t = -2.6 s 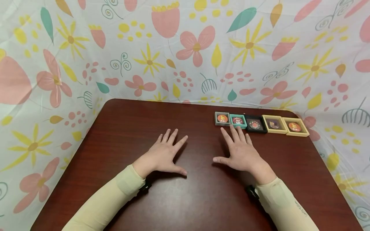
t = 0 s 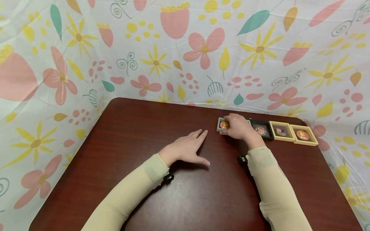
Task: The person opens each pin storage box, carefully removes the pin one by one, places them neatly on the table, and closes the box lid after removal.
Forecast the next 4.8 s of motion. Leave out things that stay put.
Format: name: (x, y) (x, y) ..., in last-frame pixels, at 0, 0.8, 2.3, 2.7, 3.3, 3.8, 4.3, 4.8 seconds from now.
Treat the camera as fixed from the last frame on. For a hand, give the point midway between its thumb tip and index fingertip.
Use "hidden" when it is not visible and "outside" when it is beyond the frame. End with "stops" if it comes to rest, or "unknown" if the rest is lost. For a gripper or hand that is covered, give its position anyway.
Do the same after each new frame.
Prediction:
gray pin storage box: (224, 125) (212, 135) (199, 155) (198, 156) stops
round orange pin: (224, 125) (212, 135) (200, 154) (198, 156) stops
left hand: (214, 146) (202, 142) (198, 157) (199, 158) (195, 161) stops
right hand: (228, 125) (216, 135) (206, 157) stops

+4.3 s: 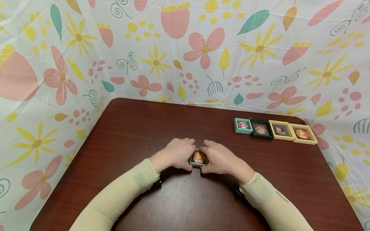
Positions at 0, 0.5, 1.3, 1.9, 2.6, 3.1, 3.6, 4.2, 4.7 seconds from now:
left hand: (196, 161) (197, 160) (200, 160) (199, 158) (203, 153) stops
right hand: (207, 161) (207, 159) (207, 153) (209, 149) (210, 144) (211, 143) (211, 142) (209, 142) (213, 152)

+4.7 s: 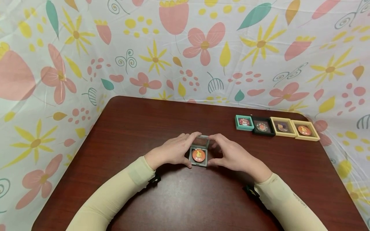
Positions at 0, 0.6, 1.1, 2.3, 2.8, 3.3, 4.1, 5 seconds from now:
left hand: (203, 150) (203, 151) (203, 151) (203, 147) (204, 156) stops

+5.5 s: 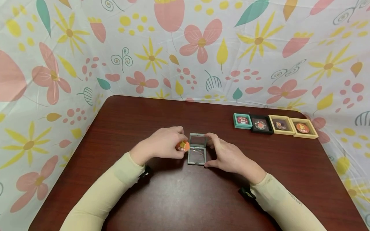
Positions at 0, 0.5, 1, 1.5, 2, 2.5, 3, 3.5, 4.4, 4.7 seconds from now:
round orange pin: (183, 146) (149, 119) (125, 110) (114, 110) (111, 110) stops
left hand: (190, 148) (156, 121) (131, 113) (119, 113) (117, 113) (117, 110) (122, 106) (149, 105) (198, 129) (201, 133)

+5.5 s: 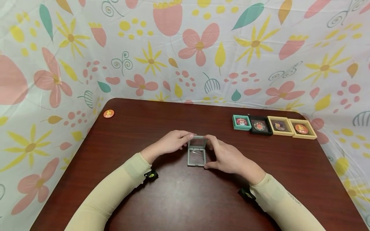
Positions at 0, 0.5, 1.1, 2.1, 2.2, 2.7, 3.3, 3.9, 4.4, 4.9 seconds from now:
left hand: (200, 135) (201, 138) (200, 147) (199, 157) stops
right hand: (210, 151) (210, 151) (210, 155) (209, 159) stops

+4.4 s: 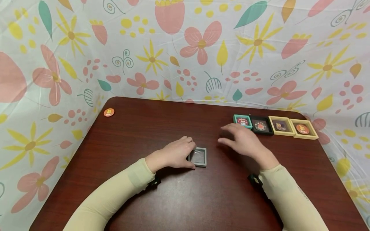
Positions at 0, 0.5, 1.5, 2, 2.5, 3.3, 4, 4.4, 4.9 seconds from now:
gray pin storage box: (198, 157) (199, 157) (198, 156) (189, 148) (152, 121) (128, 112) stops
left hand: (201, 159) (201, 159) (201, 159) (191, 150) (155, 122) (130, 114) stops
right hand: (226, 134) (245, 119) (244, 120) (244, 120) (243, 120) (244, 121) (244, 121) (245, 122) (243, 125)

